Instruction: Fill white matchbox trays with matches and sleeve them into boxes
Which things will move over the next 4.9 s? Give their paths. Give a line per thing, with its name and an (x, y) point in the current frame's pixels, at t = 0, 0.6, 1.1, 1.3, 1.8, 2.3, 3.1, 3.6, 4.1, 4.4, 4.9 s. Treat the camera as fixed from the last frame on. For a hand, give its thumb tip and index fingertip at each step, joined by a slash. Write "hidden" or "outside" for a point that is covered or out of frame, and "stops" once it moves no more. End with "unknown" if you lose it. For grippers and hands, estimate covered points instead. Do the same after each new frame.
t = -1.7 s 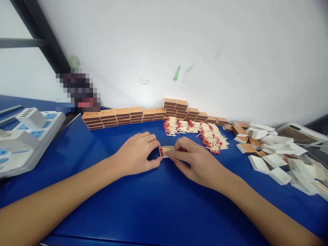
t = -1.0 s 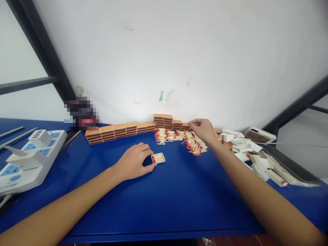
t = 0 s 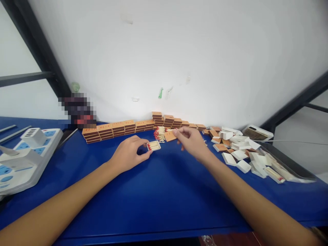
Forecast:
white tray full of matches: (154, 146) (159, 144) (158, 147) (158, 147) (159, 154) (158, 157) hidden hidden hidden hidden hidden
orange matchbox sleeve: (170, 136) (171, 141) (169, 144) (169, 144) (169, 148) (164, 151) (150, 125) (141, 121) stops
left hand: (151, 150)/(150, 146) (154, 151)/(154, 143) (154, 152)/(153, 146) (154, 152)/(154, 145) (162, 166)/(158, 149) (163, 167)/(164, 143) (147, 131)/(145, 124) (141, 125)/(138, 119) (138, 125)/(140, 116) (140, 126)/(141, 118) (140, 128)/(140, 118)
right hand: (172, 128)/(176, 136) (171, 138)/(173, 144) (173, 140)/(175, 145) (172, 140)/(175, 144) (169, 144)/(163, 142) (167, 146)/(157, 146) (168, 145)/(164, 138) (168, 145)/(164, 143) (167, 147)/(163, 146) (167, 146)/(164, 145) (166, 148)/(164, 148)

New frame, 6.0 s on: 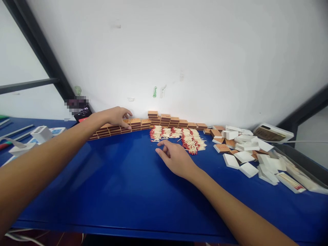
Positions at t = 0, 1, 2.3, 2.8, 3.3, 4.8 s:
orange matchbox sleeve: (153, 113) (152, 114) (139, 158) (131, 153) (122, 151) hidden
white matchbox tray: (231, 161) (231, 161) (231, 161) (231, 161) hidden (145, 158)
left hand: (131, 129)/(132, 116) (140, 154)/(140, 155) (146, 161)/(145, 151) (136, 154)/(138, 150) (131, 151)/(130, 149) (141, 165)/(141, 158)
right hand: (158, 151)/(157, 149) (147, 111)/(162, 113) (152, 149)/(161, 148) (224, 158)/(238, 158) unknown

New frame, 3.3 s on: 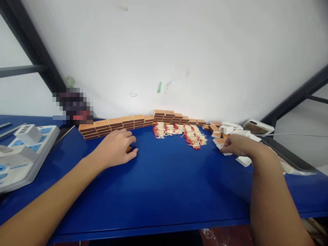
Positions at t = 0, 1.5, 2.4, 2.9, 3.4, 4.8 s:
small bunch of red-tipped matches: hidden (160, 143) (164, 136) (162, 136) (162, 136) (154, 155)
left hand: (138, 149)/(136, 146) (150, 162)/(149, 155) (151, 160)/(151, 153) (150, 159)/(149, 152) stops

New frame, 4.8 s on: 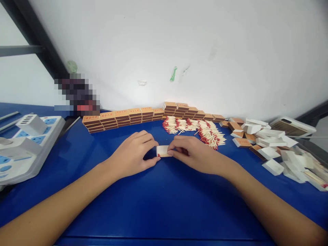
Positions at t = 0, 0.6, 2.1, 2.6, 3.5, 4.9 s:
red-tipped match: hidden hidden (173, 140) (164, 151) hidden hidden
right hand: (171, 149)/(172, 154) (176, 134)/(175, 134) (178, 139)/(179, 143) (169, 149)/(170, 152) (178, 134)/(180, 136) (183, 137)/(183, 140)

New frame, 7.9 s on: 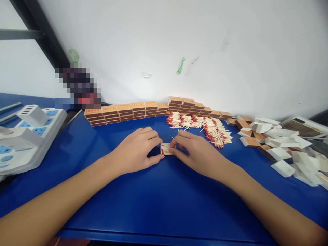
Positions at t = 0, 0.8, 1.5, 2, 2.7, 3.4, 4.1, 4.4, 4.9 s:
red-tipped match: hidden (182, 140) (181, 139) (168, 149) (168, 149) hidden hidden hidden hidden
right hand: (173, 149)/(171, 151) (187, 139)/(189, 143) (187, 139)/(187, 143) (174, 147)/(174, 150) (173, 148)/(170, 150) (176, 132)/(180, 136) (182, 132)/(176, 134) (186, 129)/(182, 132) (183, 134)/(183, 137)

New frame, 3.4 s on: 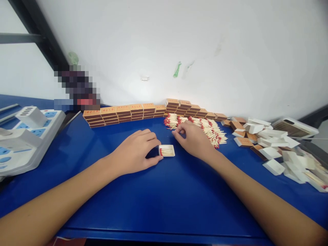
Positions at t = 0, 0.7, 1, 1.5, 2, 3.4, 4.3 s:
right hand: (174, 132)/(177, 137) (179, 132)/(173, 135) (183, 129)/(179, 132) (180, 134)/(180, 137) (179, 134)/(179, 136) (184, 130)/(184, 132) (177, 131)/(178, 133)

